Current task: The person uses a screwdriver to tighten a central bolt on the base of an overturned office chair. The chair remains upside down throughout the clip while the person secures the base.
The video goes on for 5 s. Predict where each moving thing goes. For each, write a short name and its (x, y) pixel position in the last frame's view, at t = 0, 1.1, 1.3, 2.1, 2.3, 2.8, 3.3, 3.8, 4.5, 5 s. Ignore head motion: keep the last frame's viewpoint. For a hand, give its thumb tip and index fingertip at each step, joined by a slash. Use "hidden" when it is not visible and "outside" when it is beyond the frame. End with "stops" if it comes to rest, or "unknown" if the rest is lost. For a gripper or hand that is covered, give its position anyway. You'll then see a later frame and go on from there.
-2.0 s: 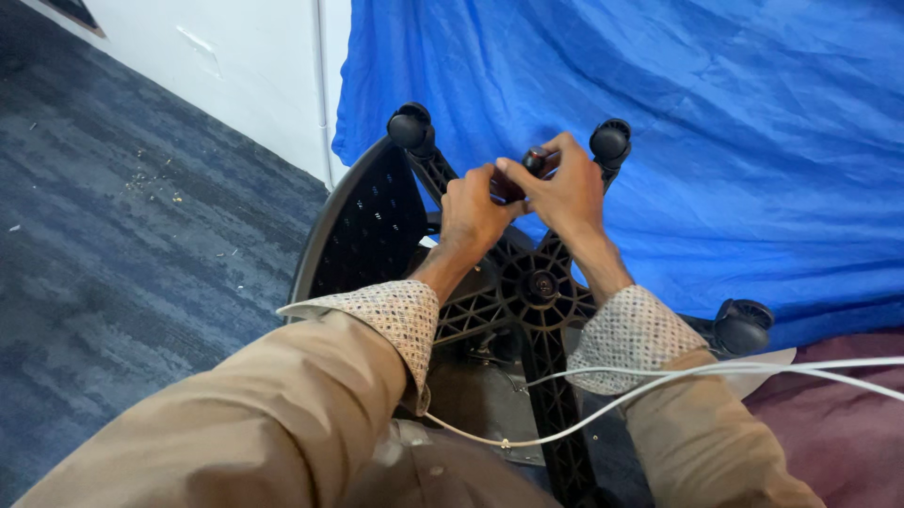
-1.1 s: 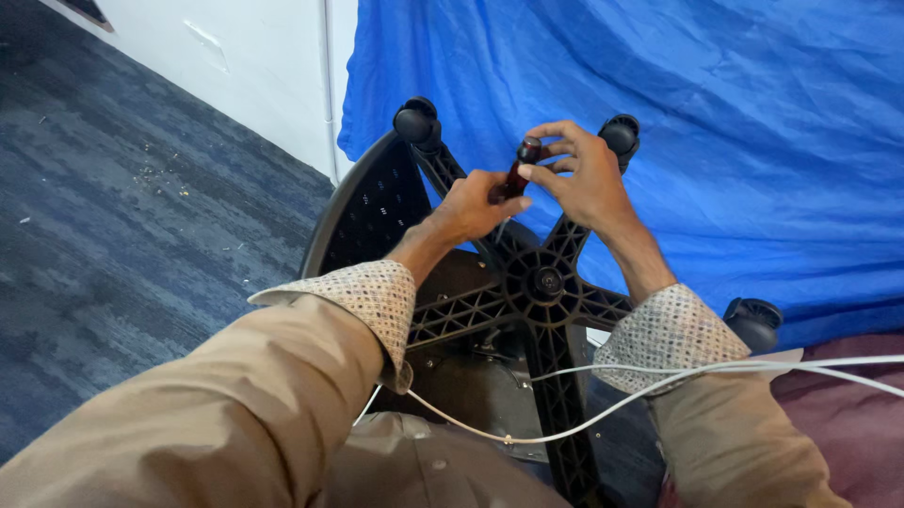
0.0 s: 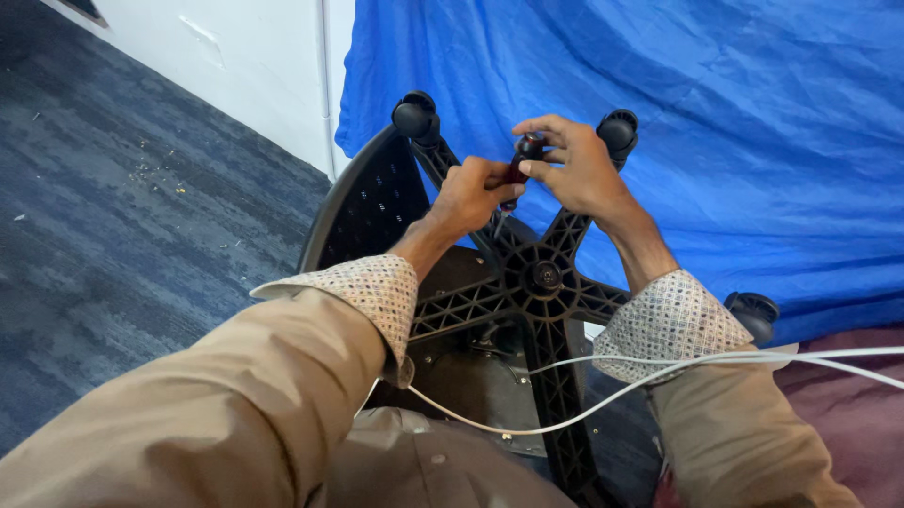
left hand: (529, 187)/(524, 172) (525, 188)/(515, 173) (533, 201)/(517, 173) (532, 184)/(518, 174) (522, 184)/(515, 167) (532, 186)/(517, 177) (533, 192)/(508, 176) (532, 207)/(507, 181) (521, 187)/(503, 178) (529, 197)/(509, 179)
right hand: (518, 167)/(515, 130) (508, 149)/(516, 125) (521, 169)/(533, 138) (512, 160)/(554, 144) (510, 148)/(529, 126) (500, 151)/(543, 137) (508, 155)/(549, 145) (515, 164)/(553, 147) (506, 165)/(540, 141) (517, 164)/(539, 142)

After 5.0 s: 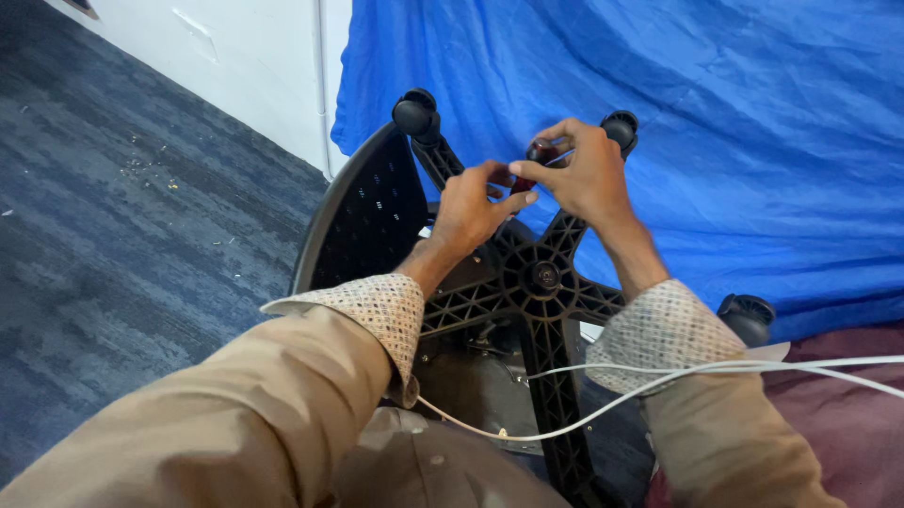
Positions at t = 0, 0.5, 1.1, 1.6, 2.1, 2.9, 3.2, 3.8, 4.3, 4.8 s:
right hand: (518, 167)/(540, 145) (520, 171)/(523, 137) (520, 172)/(520, 135) (514, 163)/(531, 133) (509, 168)/(546, 148) (521, 169)/(522, 133) (515, 164)/(555, 152) (508, 167)/(548, 153) (508, 163)/(542, 139) (512, 170)/(538, 145)

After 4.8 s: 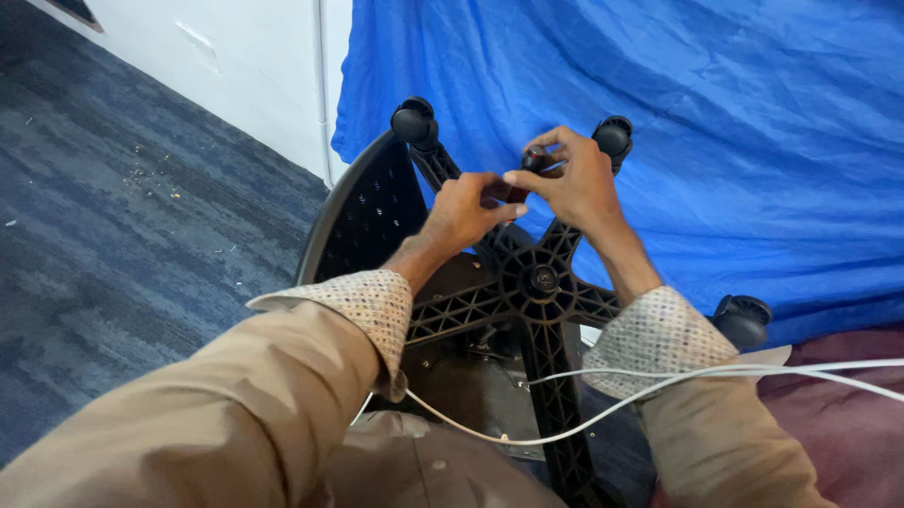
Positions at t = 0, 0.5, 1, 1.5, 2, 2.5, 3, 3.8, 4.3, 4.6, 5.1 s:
dark red-handled screwdriver: (517, 192) (510, 186) (513, 186) (517, 188) (521, 188) (511, 186) (513, 185) (512, 184) (501, 181) (506, 179) (510, 181)
left hand: (524, 210)/(513, 187) (521, 201)/(519, 181) (519, 201)/(518, 177) (521, 207)/(518, 190) (526, 204)/(515, 188) (520, 197)/(509, 185) (520, 203)/(504, 193) (517, 196)/(511, 187) (518, 194)/(497, 181) (519, 192)/(516, 183) (510, 194)/(505, 186)
right hand: (510, 176)/(535, 150) (516, 179)/(522, 144) (518, 178)/(518, 141) (500, 162)/(514, 141) (505, 164)/(536, 162) (498, 164)/(537, 147) (505, 169)/(544, 149) (497, 163)/(529, 136) (496, 169)/(531, 149) (504, 171)/(505, 127) (495, 153)/(521, 129)

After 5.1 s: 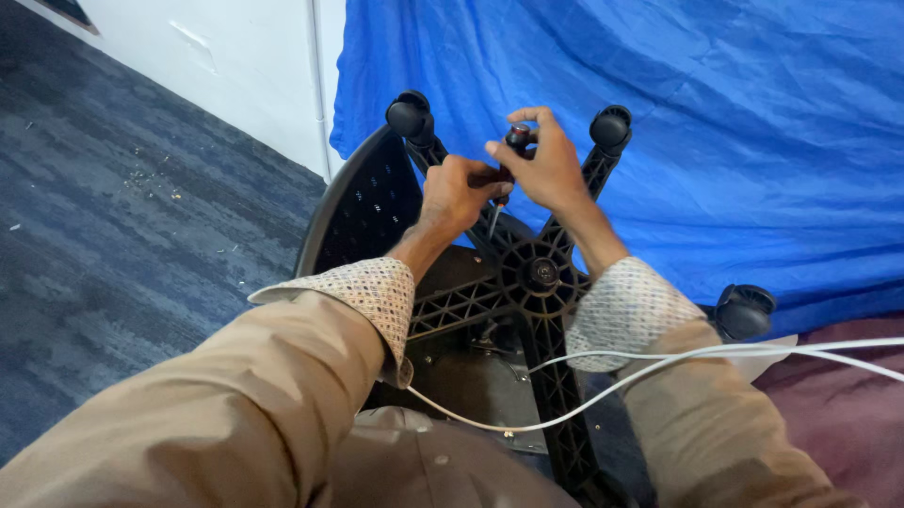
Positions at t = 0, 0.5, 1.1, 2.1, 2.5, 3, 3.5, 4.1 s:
dark red-handled screwdriver: (506, 174) (500, 175) (503, 174) (499, 183) (502, 184) (553, 190) (525, 197) (493, 196)
left hand: (506, 187)/(501, 179) (512, 188)/(501, 179) (509, 188)/(500, 177) (500, 199)/(497, 190) (496, 258)/(492, 247) (483, 264)/(490, 243) (505, 243)/(497, 233) (509, 204)/(490, 197)
right hand: (490, 146)/(515, 121) (484, 154)/(528, 143) (488, 156)/(535, 139) (490, 173)/(507, 138) (480, 164)/(518, 145) (553, 157)/(582, 147) (529, 168)/(534, 133) (475, 179)/(512, 158)

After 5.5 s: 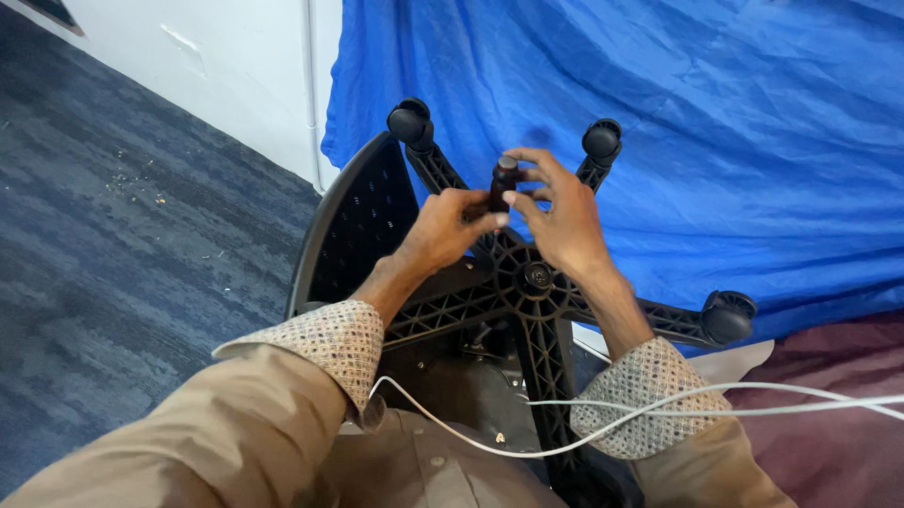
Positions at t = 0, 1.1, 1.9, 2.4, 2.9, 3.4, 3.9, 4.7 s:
dark red-handled screwdriver: (500, 196) (510, 197) (506, 202) (504, 207) (495, 201) (497, 196) (502, 198) (526, 210)
left hand: (508, 220)/(500, 207) (515, 218)/(501, 215) (516, 222)/(492, 206) (520, 226)/(499, 204) (516, 226)/(497, 199) (504, 218)/(493, 201) (512, 209)/(499, 197) (504, 283)/(500, 256)
right hand: (507, 197)/(513, 156) (502, 187)/(511, 140) (494, 193)/(527, 167) (491, 197)/(519, 168) (489, 196)/(495, 155) (503, 191)/(503, 152) (503, 191)/(530, 165) (505, 194)/(512, 186)

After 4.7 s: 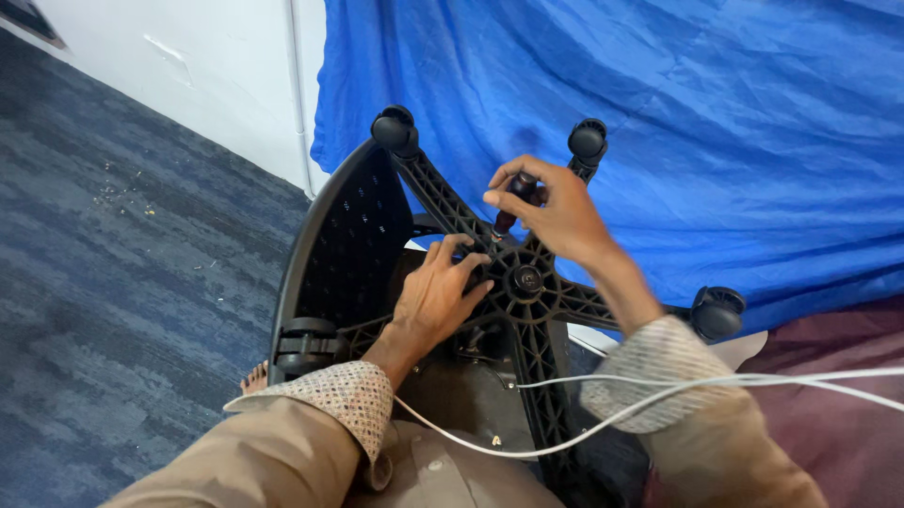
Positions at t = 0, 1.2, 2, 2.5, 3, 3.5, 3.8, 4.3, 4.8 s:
dark red-handled screwdriver: (508, 214) (508, 224) (509, 230) (521, 229) (523, 219) (523, 234) (504, 228) (508, 245) (512, 262)
black office chair with five-wheel base: (479, 301) (479, 301) (479, 301) (479, 301) (480, 299) (488, 296) (484, 288) (488, 315) (467, 318)
left hand: (490, 287)/(485, 260) (480, 260)/(442, 274) (488, 259)/(473, 257) (492, 281)/(458, 282) (462, 318)/(444, 274) (483, 331)/(434, 305) (491, 335)/(443, 303) (455, 276)/(460, 222) (450, 270)/(448, 231)
right hand: (487, 199)/(493, 190) (501, 250)/(502, 229) (515, 257)/(499, 238) (509, 225)/(525, 237) (529, 237)/(523, 220) (510, 232)/(544, 235) (525, 243)/(508, 223) (507, 256)/(538, 252) (509, 276)/(500, 260)

